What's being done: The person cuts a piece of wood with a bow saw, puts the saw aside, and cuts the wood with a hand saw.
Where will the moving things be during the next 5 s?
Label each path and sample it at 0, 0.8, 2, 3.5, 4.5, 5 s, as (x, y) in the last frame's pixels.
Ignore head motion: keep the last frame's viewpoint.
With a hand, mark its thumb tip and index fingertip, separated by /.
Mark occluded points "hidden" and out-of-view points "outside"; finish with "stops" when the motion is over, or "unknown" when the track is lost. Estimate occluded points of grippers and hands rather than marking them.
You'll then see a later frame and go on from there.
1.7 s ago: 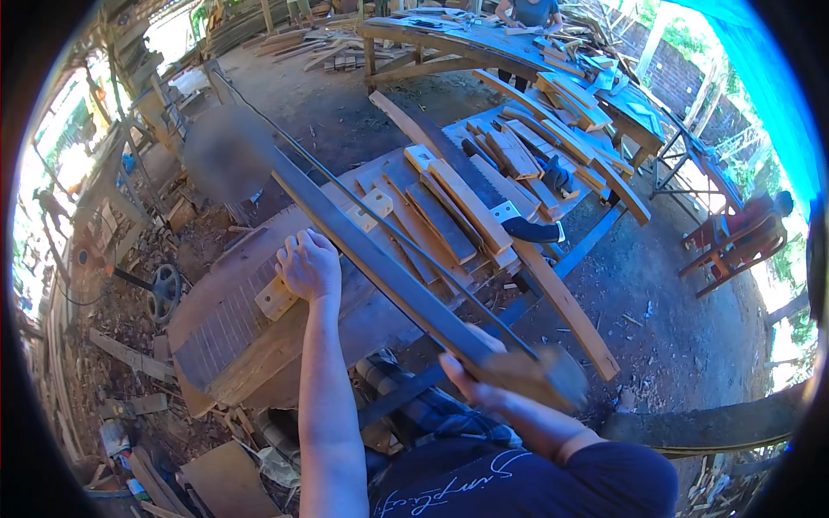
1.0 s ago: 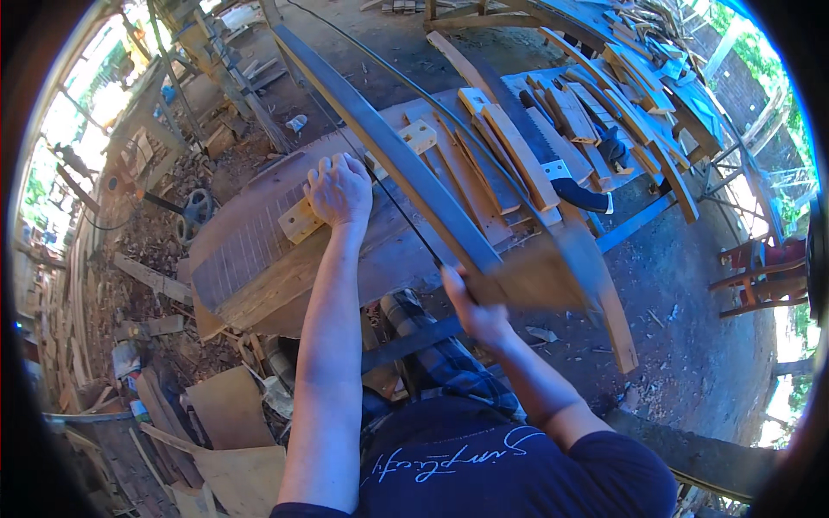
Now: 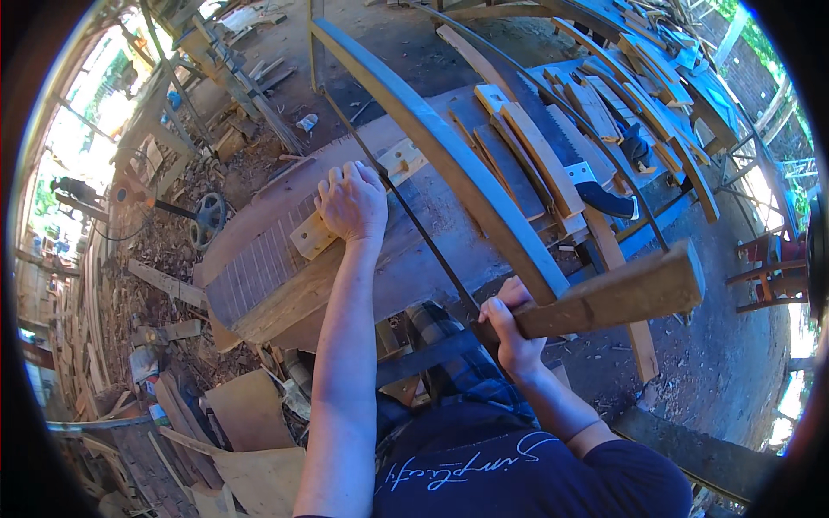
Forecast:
wooden bow saw: (447, 153) (471, 164) (461, 192) (453, 176) (481, 171) (477, 160)
wood block with drilled holes: (363, 197) (370, 205) (384, 196) (361, 198) (371, 194) (377, 192)
left hand: (359, 164)/(356, 177) (385, 201)/(368, 183) (381, 200)/(372, 186) (361, 167)/(355, 178) (360, 171)/(359, 182) (367, 170)/(365, 176)
right hand: (491, 303)/(496, 312) (530, 344)/(532, 343) (516, 344)/(517, 332) (518, 340)/(516, 346) (463, 268)/(469, 276) (462, 248)/(466, 260)

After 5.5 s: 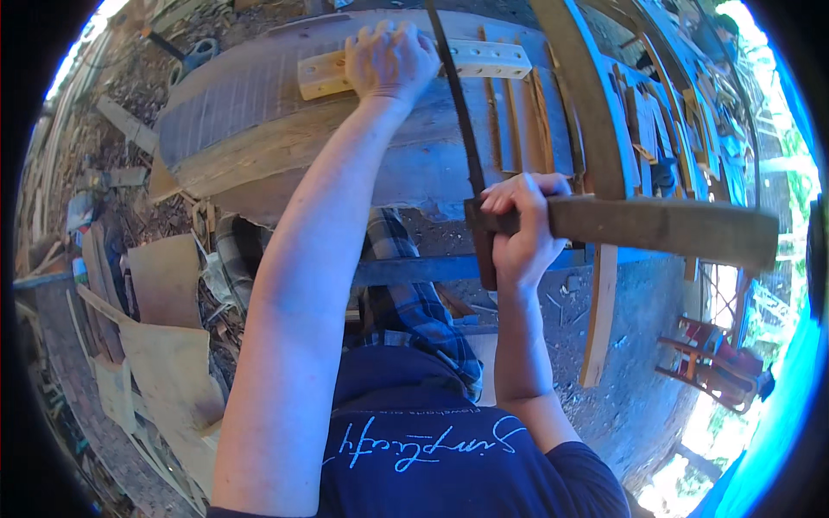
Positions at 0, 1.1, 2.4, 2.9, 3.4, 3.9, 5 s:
wooden bow saw: (589, 91) (557, 71) (546, 20) (533, 86) (566, 76) (557, 70) (531, 52)
wood block with drilled holes: (414, 63) (404, 62) (408, 47) (393, 56) (402, 53) (403, 52) (392, 51)
left hand: (417, 38)/(406, 47) (402, 37)/(396, 42) (413, 31)/(404, 32) (402, 32)/(395, 36) (403, 31)/(397, 36) (407, 30)/(400, 35) (401, 27)/(396, 33)
right hand: (523, 181)/(523, 192) (511, 217)/(514, 229) (539, 242)/(536, 256) (506, 276)/(504, 290) (519, 276)/(519, 286) (512, 261)/(516, 270) (506, 261)/(508, 269)

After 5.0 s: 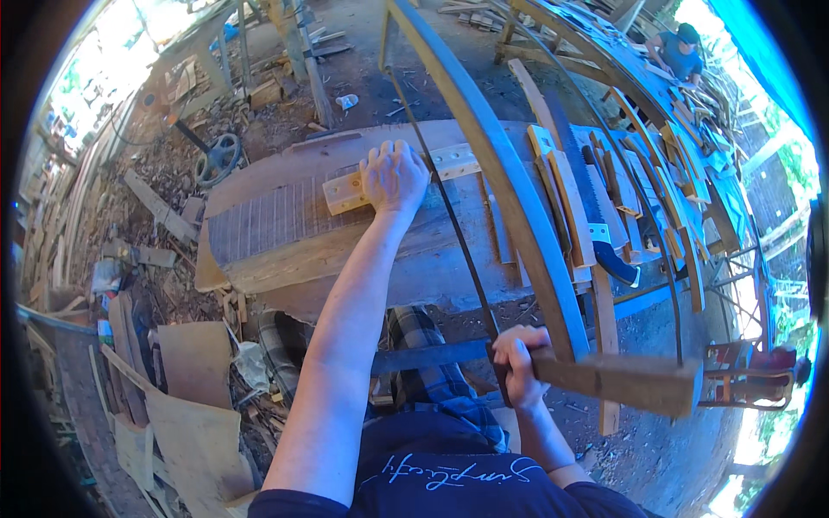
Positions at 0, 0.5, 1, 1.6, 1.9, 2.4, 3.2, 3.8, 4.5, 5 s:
wooden bow saw: (505, 168) (516, 164) (507, 120) (769, 334) (750, 379) (646, 401) (601, 360) (596, 339) (603, 334) (618, 334)
left hand: (408, 153)/(405, 159) (409, 150)/(407, 155) (410, 161)/(407, 165) (418, 153)/(404, 159) (410, 153)/(401, 158) (406, 149)/(392, 154) (397, 147)/(381, 149) (397, 149)/(383, 152) (403, 149)/(389, 153) (400, 153)/(395, 155)
right hand: (508, 336)/(510, 342) (515, 332)/(516, 341) (511, 266)/(512, 278) (686, 418)/(680, 424) (691, 424)/(681, 432) (634, 405)/(629, 412) (624, 340)/(617, 342) (603, 321)/(596, 321) (613, 316)/(601, 318) (656, 309)/(661, 306)

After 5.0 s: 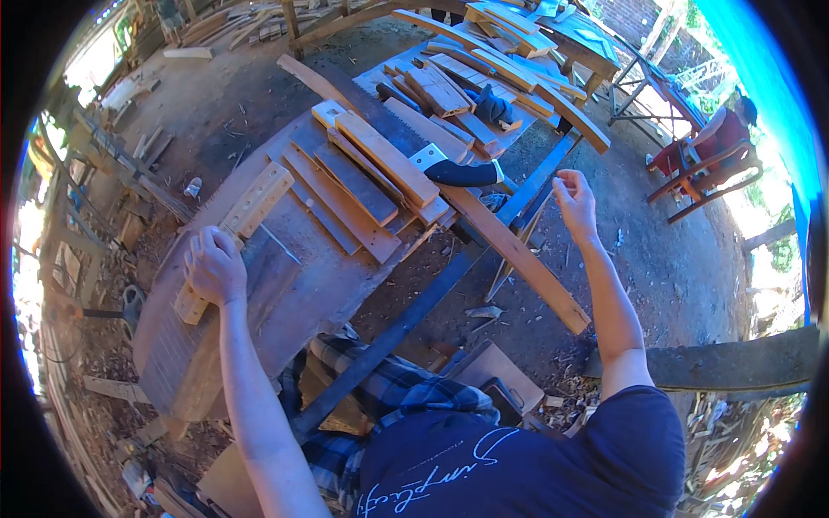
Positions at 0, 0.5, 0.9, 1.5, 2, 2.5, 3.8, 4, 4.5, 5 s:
hand saw with black handle: (408, 144) (414, 144) (411, 142) (332, 202) (277, 259) stops
right hand: (554, 181)/(559, 175) (465, 194)/(459, 163) (460, 184)/(452, 151) (383, 288)/(386, 281) (332, 328)/(339, 318) (332, 333)/(335, 306) (332, 322)/(335, 295) (330, 326)/(333, 297) (333, 334)/(334, 301) (336, 329)/(338, 299)

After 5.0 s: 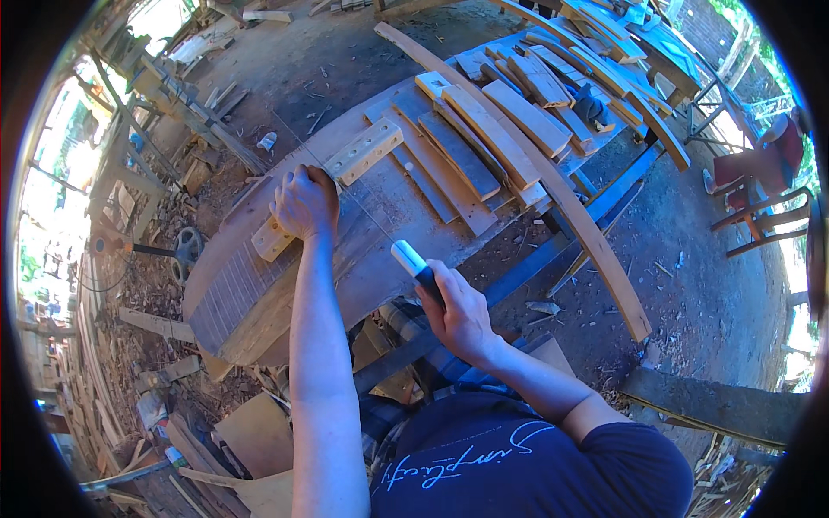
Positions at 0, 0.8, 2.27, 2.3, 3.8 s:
hand saw with black handle: (370, 218) (350, 186) (378, 200) (378, 201) (343, 181)
left hand: (307, 169)/(309, 180) (309, 169)/(312, 178) (336, 197)/(326, 191) (338, 198)/(327, 193) (314, 164)/(313, 176)
right hand: (421, 292)/(430, 262) (394, 259)/(403, 234) (421, 272)/(428, 253) (420, 273)/(428, 253) (370, 228)/(385, 220)

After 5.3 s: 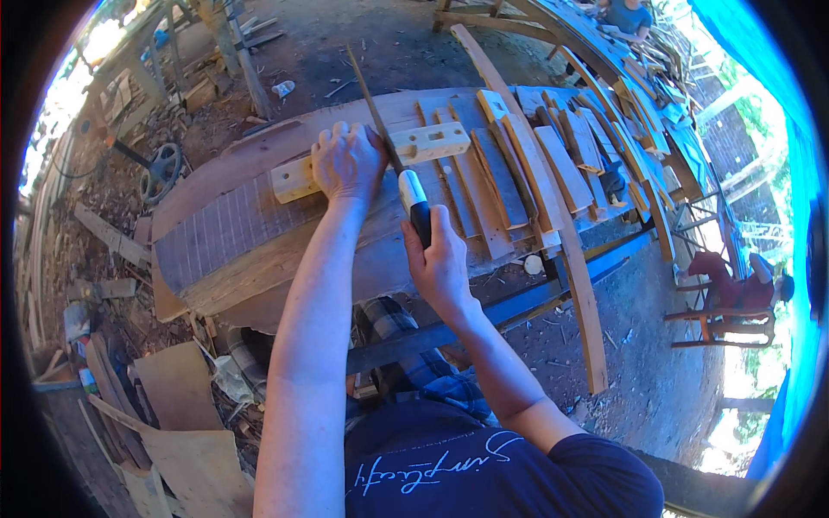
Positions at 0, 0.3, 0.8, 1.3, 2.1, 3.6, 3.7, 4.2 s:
wood block with drilled holes: (370, 158) (370, 157) (372, 155) (361, 151) (364, 147) (369, 147) (322, 154) (364, 153)
hand saw with black handle: (392, 153) (391, 138) (393, 149) (406, 182) (411, 187) (410, 170) (385, 201) (400, 177)
left hand: (366, 128)/(359, 139) (368, 130)/(363, 139) (370, 132)/(363, 141) (359, 127)/(352, 137) (359, 124)/(351, 133) (363, 122)/(355, 133) (300, 130)/(294, 141) (354, 127)/(347, 139)
right hand: (407, 223)/(426, 225) (410, 201)/(425, 202) (415, 226)/(432, 229) (427, 254)/(441, 252) (430, 261)/(445, 257) (422, 228)/(436, 226) (405, 270)/(420, 265) (415, 251)/(432, 246)

